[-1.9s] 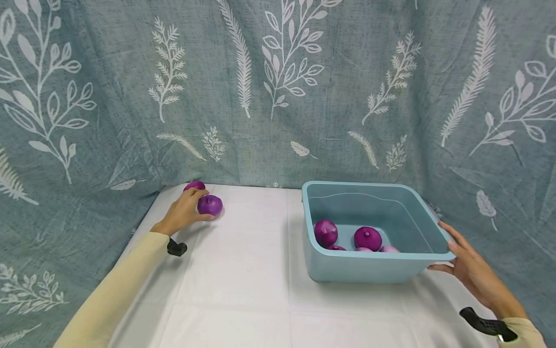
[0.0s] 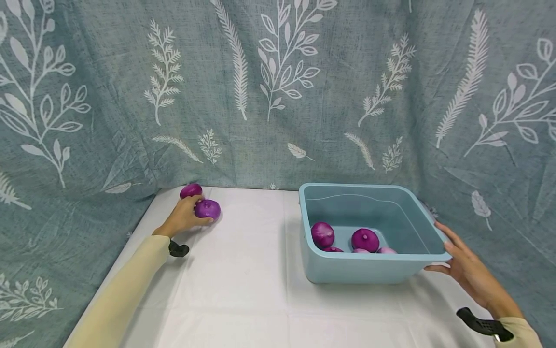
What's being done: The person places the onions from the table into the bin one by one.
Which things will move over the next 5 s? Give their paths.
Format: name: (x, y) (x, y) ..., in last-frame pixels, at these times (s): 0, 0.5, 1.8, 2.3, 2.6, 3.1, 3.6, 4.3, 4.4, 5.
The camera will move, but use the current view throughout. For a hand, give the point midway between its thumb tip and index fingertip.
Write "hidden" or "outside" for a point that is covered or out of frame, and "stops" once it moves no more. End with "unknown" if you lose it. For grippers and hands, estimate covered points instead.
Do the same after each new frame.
purple onion: (208, 210) (207, 207) (244, 202) (267, 204) (282, 204) (305, 204) (319, 212) (319, 243) stops
left hand: (217, 207) (216, 205) (252, 202) (274, 203) (289, 203) (311, 203) (323, 211) (287, 207) (276, 204) (223, 186)

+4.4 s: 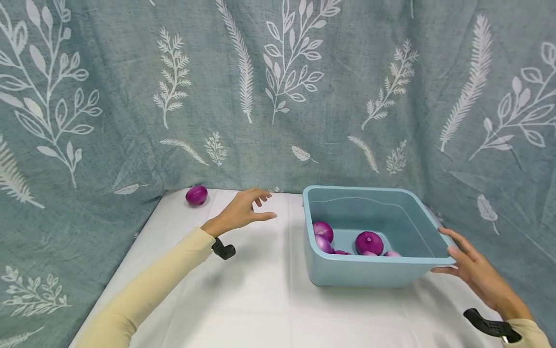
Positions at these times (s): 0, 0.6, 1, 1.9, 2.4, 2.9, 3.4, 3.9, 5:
magenta-red onion: (196, 195) (196, 195) (196, 195) (197, 194) (199, 193) (199, 192) (198, 195) (207, 196) (234, 198)
left hand: (280, 206) (228, 188) (205, 183) (203, 187) (207, 194) (208, 192) (209, 194) (217, 195) (245, 198)

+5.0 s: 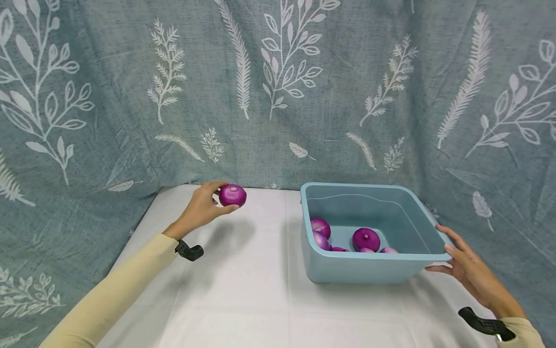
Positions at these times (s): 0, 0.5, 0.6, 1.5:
magenta-red onion: (232, 196) (251, 198) (254, 198) (286, 198)
left hand: (242, 195) (259, 197) (264, 197) (292, 198)

